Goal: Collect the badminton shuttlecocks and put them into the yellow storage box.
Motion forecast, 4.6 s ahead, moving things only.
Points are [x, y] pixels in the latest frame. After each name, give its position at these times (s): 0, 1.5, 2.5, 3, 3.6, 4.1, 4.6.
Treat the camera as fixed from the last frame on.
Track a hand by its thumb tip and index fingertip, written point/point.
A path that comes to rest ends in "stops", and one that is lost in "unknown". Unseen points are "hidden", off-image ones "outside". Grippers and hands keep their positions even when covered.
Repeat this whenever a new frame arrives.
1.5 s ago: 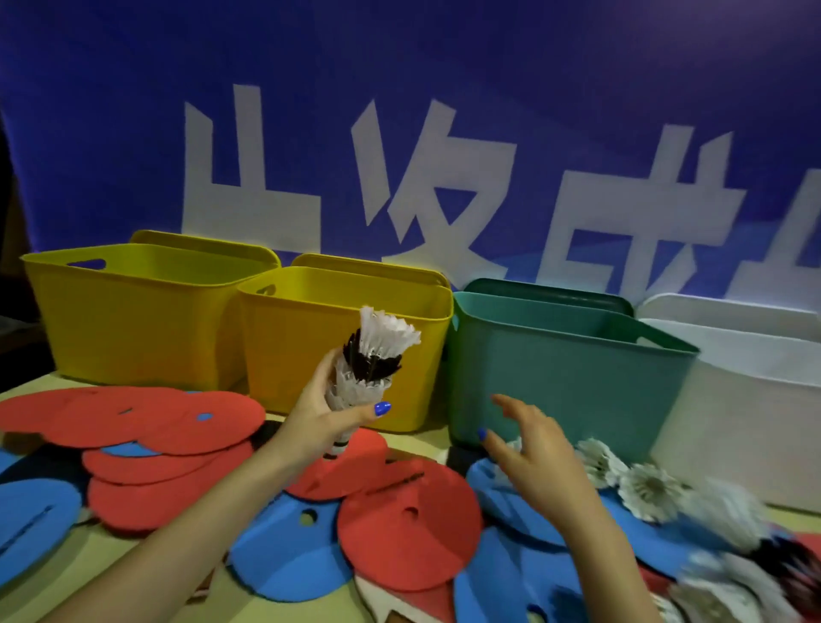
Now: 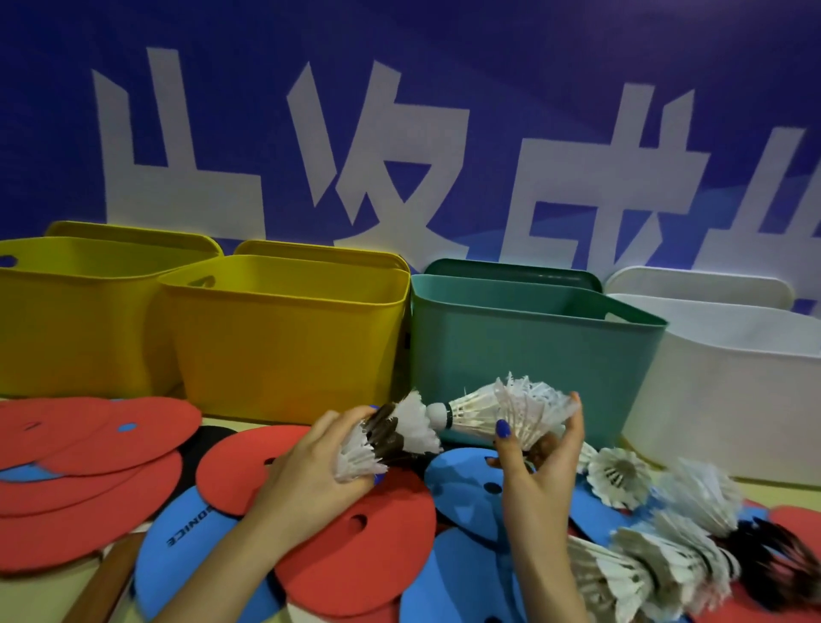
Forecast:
stack of white and black shuttlecocks: [382, 438] [407, 463] [346, 399] [302, 249] hidden hidden hidden
white shuttlecock: [500, 411] [500, 419] [400, 324] [346, 222] hidden hidden hidden
left hand: [374, 481]/[383, 410] [432, 517]/[413, 418] [364, 399]/[341, 365] [310, 264]/[291, 229] [342, 280]/[328, 214] [573, 517]/[570, 438] [549, 570]/[557, 504]
right hand: [497, 423]/[568, 379] [481, 422]/[520, 394] [461, 443]/[479, 396] [420, 471]/[436, 416] [422, 468]/[429, 416] [629, 517]/[599, 478] [634, 603]/[617, 499]

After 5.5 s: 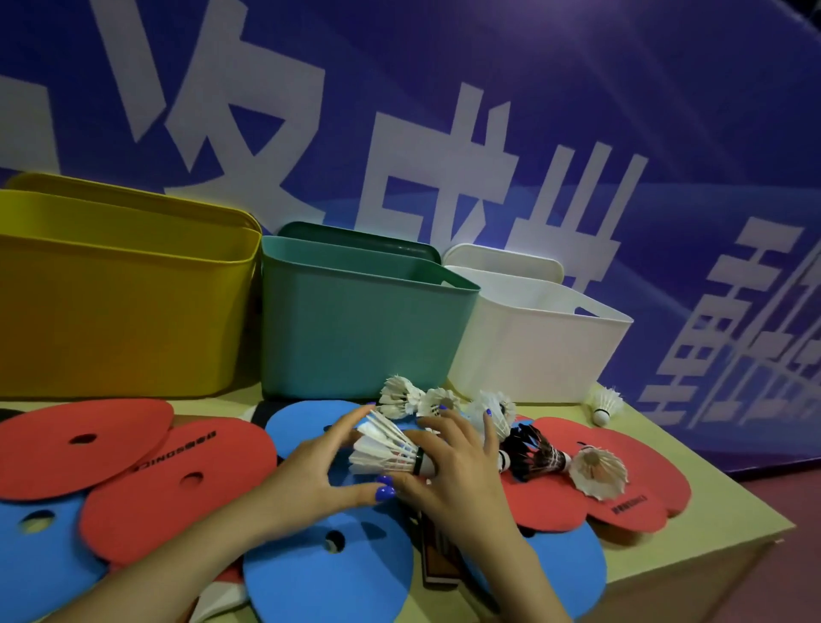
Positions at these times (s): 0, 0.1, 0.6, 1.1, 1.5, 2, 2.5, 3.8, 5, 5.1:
white shuttlecock: [389, 448] [404, 448] [361, 410] [380, 449] [367, 436] [351, 423] [341, 423] [322, 404] [330, 422] [326, 414]
white shuttlecock: hidden hidden [457, 468] [432, 397] [398, 429] [382, 414] [367, 412] [335, 390] [351, 412] [346, 403]
white shuttlecock: [478, 447] [478, 447] [478, 447] [478, 447] [483, 451] [488, 454] [399, 398] [351, 371] [372, 399] [368, 388]
white shuttlecock: [437, 405] [437, 405] [437, 405] [437, 405] [437, 405] [437, 405] [437, 405] [437, 405] [403, 389] [401, 382]
left hand: [398, 493]/[386, 398] [414, 489]/[400, 387] [394, 420]/[361, 369] [387, 477]/[399, 408] [390, 469]/[397, 396] [373, 448]/[377, 382] [360, 451]/[365, 382] [368, 426]/[335, 372] [360, 453]/[347, 387] [367, 444]/[343, 383]
right hand: [388, 471]/[400, 435] [397, 465]/[413, 426] [460, 485]/[456, 446] [446, 381]/[446, 401] [453, 397]/[429, 376] [523, 448]/[501, 426] [434, 399]/[418, 381] [417, 373]/[417, 381] [398, 396]/[385, 367] [414, 384]/[404, 357]

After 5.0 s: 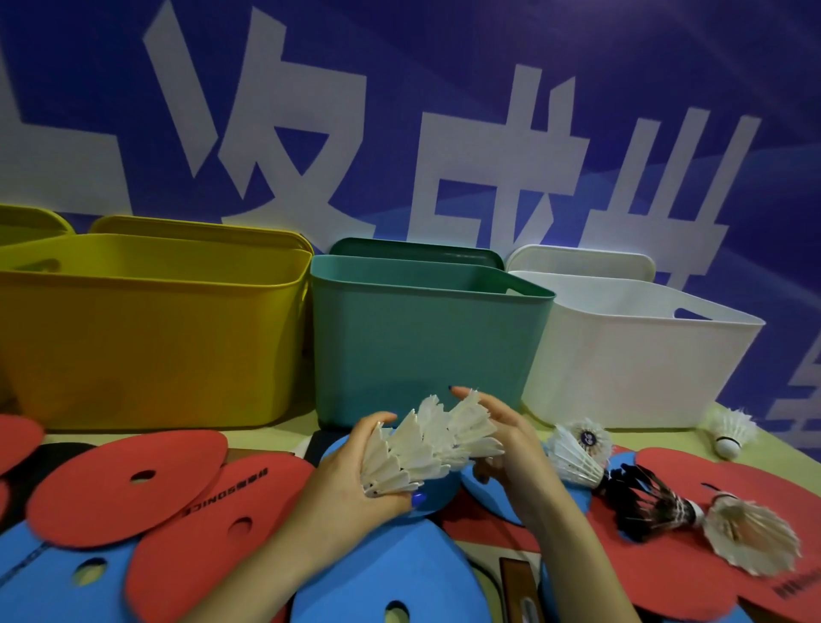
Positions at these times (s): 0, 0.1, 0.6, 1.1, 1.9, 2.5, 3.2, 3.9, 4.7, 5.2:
white shuttlecock: [385, 465] [379, 456] [350, 432] [356, 434] [386, 469] [367, 443] [370, 444] [334, 422] [343, 430] [361, 442]
white shuttlecock: [409, 450] [403, 439] [369, 405] [376, 409] [414, 455] [386, 421] [391, 425] [353, 397] [362, 406] [383, 427]
white shuttlecock: [434, 434] [427, 421] [387, 381] [395, 385] [441, 443] [406, 399] [411, 404] [372, 374] [380, 384] [405, 408]
white shuttlecock: [470, 425] [467, 417] [412, 360] [421, 366] [475, 425] [484, 428] [475, 422] [475, 422] [423, 423] [455, 390]
white shuttlecock: hidden hidden [504, 441] [513, 424] [502, 406] [495, 460] [494, 459] [455, 431] [454, 424] [486, 390]
left hand: [422, 498]/[404, 419] [430, 490]/[399, 413] [395, 438]/[363, 402] [406, 448]/[369, 396] [430, 507]/[411, 414] [422, 467]/[383, 397] [412, 472]/[385, 404] [384, 438]/[347, 383] [384, 446]/[352, 391] [394, 473]/[376, 405]
right hand: [464, 429]/[446, 393] [482, 412]/[468, 381] [516, 421]/[508, 392] [539, 416]/[531, 410] [508, 402]/[482, 393] [522, 430]/[529, 411] [520, 391]/[506, 398] [429, 448]/[448, 387] [443, 436]/[444, 403] [484, 411]/[485, 370]

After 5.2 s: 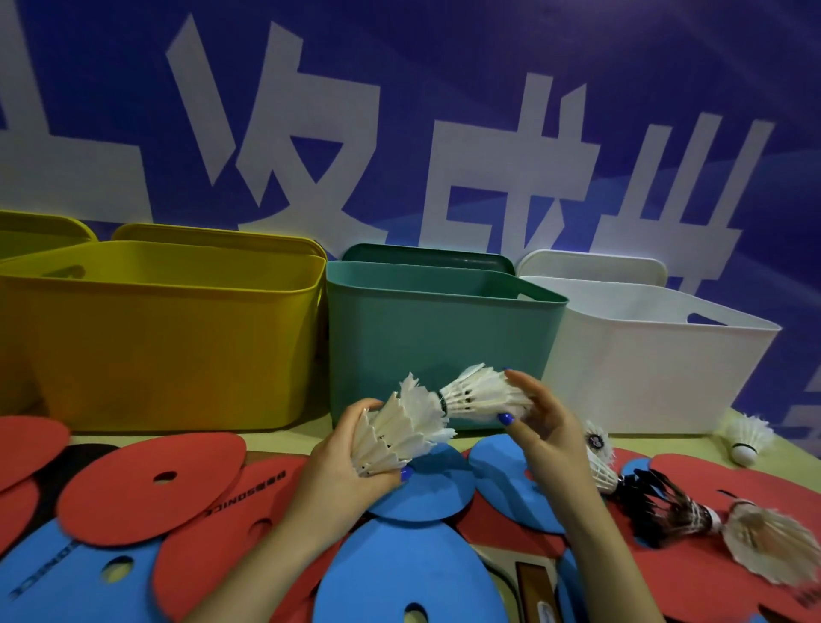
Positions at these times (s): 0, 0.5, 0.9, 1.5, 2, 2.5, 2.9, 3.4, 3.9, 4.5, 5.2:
white shuttlecock: [377, 446] [392, 455] [393, 455] [389, 553] [392, 564] [376, 531] [373, 526] [373, 527] [374, 533] [380, 560] [382, 561]
white shuttlecock: [399, 430] [416, 439] [412, 436] [413, 504] [407, 506] [382, 467] [378, 462] [379, 463] [382, 467] [401, 496] [405, 498]
white shuttlecock: [421, 412] [438, 421] [432, 420] [432, 461] [418, 464] [386, 429] [381, 425] [382, 427] [387, 432] [416, 460] [420, 462]
white shuttlecock: [470, 394] [472, 406] [463, 407] [462, 431] [434, 423] [392, 394] [386, 389] [388, 391] [392, 398] [432, 423] [437, 426]
white shuttlecock: [500, 394] [501, 397] [493, 397] [482, 411] [446, 399] [397, 367] [391, 362] [393, 364] [400, 370] [444, 394] [449, 398]
frayed white shuttlecock: [600, 473] [600, 473] [600, 473] [600, 473] [600, 473] [542, 453] [512, 443] [484, 433] [500, 407] [523, 380] [471, 386]
left hand: [410, 476]/[392, 408] [451, 490]/[409, 400] [443, 488]/[410, 389] [461, 512]/[458, 457] [441, 504]/[466, 478] [389, 412]/[425, 430] [380, 406]/[411, 415] [378, 410]/[417, 426] [382, 414]/[417, 430] [411, 438]/[449, 446] [432, 446]/[455, 450]
right hand: [498, 416]/[500, 374] [514, 432]/[487, 378] [540, 414]/[512, 366] [514, 399]/[491, 400] [506, 383]/[474, 394] [548, 451]/[540, 410] [571, 433]/[557, 392] [492, 439]/[503, 402] [480, 419]/[515, 437] [505, 397]/[516, 382] [488, 381]/[451, 370]

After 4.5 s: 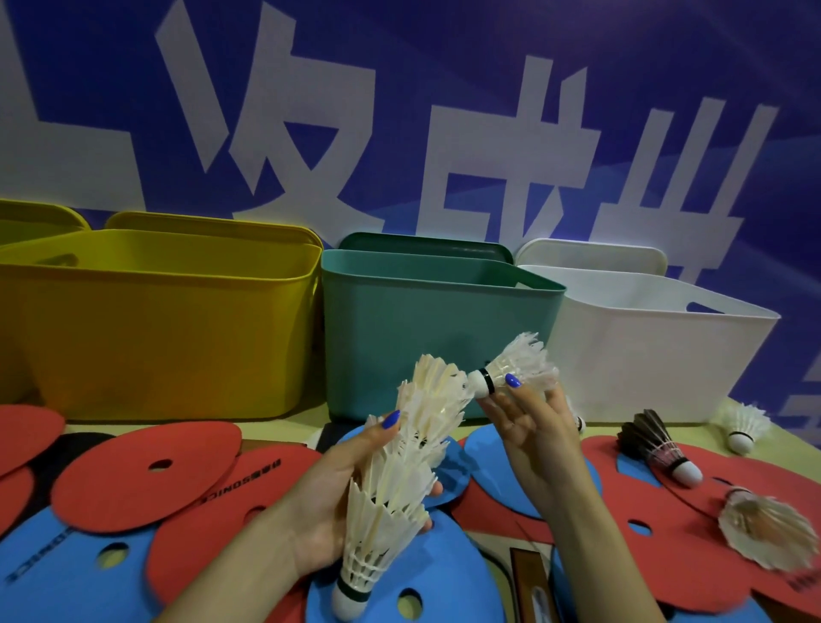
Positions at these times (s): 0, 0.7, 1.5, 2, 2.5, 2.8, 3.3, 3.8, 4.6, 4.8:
white shuttlecock: [373, 546] [375, 546] [354, 526] [65, 272] [184, 225] hidden hidden hidden hidden hidden
white shuttlecock: [395, 483] [399, 485] [373, 459] [96, 199] [214, 232] hidden hidden hidden hidden hidden
white shuttlecock: [410, 447] [414, 449] [385, 420] [120, 150] [233, 235] hidden hidden hidden hidden hidden
white shuttlecock: [426, 410] [431, 413] [397, 383] [143, 110] [249, 238] hidden hidden hidden hidden hidden
white shuttlecock: [439, 382] [443, 385] [408, 352] [166, 75] [264, 239] hidden hidden hidden hidden hidden
frayed white shuttlecock: [516, 365] [461, 367] [415, 322] outside [239, 204] hidden hidden hidden hidden hidden
white shuttlecock: [765, 530] [765, 530] [765, 530] hidden hidden hidden hidden [768, 531] [537, 475] [522, 460]
left hand: [405, 425]/[443, 434] [425, 432]/[450, 437] [396, 407]/[428, 423] [85, 111]/[174, 156] [211, 251]/[197, 155] [250, 253]/[258, 191] [582, 520]/[582, 472] [616, 604]/[617, 571] [547, 518]/[534, 465] [539, 502]/[497, 484]
right hand: [501, 385]/[512, 370] [483, 368]/[447, 358] [463, 367]/[443, 327] [260, 102]/[259, 70] [241, 256]/[269, 228] [331, 348]/[329, 303] [609, 482]/[594, 403] [770, 516]/[765, 499] [545, 441]/[532, 434] [611, 398]/[638, 363]

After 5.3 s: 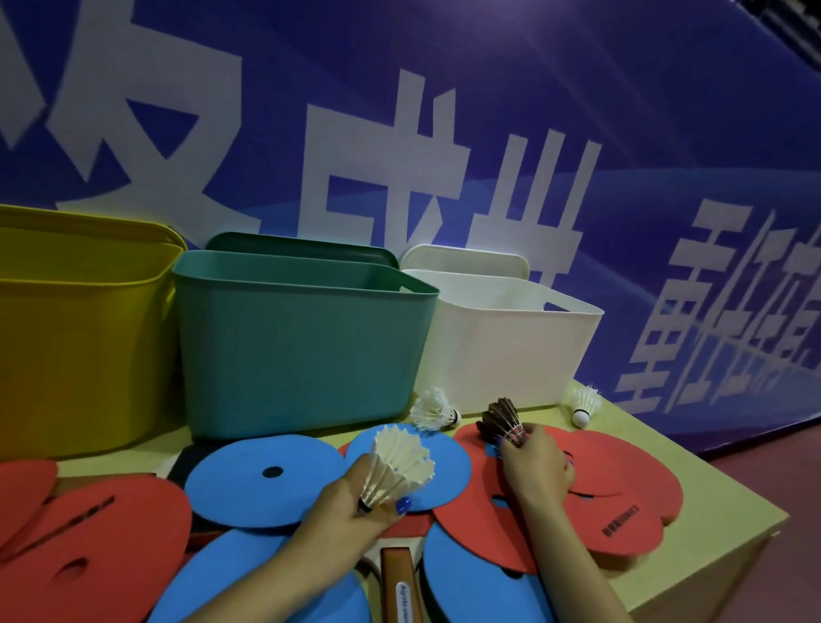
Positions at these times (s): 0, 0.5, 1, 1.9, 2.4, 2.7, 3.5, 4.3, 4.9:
white shuttlecock: [394, 469] [387, 477] [397, 483] [400, 489] [396, 486] [396, 487] [370, 458] [380, 460] [381, 461]
black shuttlecock: [504, 423] [480, 382] [466, 414] [422, 430] [425, 446] [424, 444] [387, 412] [394, 414] [396, 417]
ragged white shuttlecock: [435, 411] [435, 411] [435, 411] [435, 411] [435, 411] [435, 411] [428, 415] [446, 383] [416, 381]
left hand: [402, 503]/[393, 478] [411, 499]/[402, 469] [410, 504]/[406, 469] [413, 506]/[412, 464] [416, 508]/[414, 470] [427, 504]/[416, 468] [403, 466]/[390, 444] [403, 465]/[395, 447] [405, 472]/[401, 452]
right hand: [506, 440]/[521, 436] [448, 399]/[477, 373] [447, 416]/[465, 407] [459, 418]/[434, 399] [438, 436]/[428, 415] [450, 424]/[422, 418] [438, 433]/[434, 410] [443, 396]/[440, 406] [425, 388]/[418, 399]

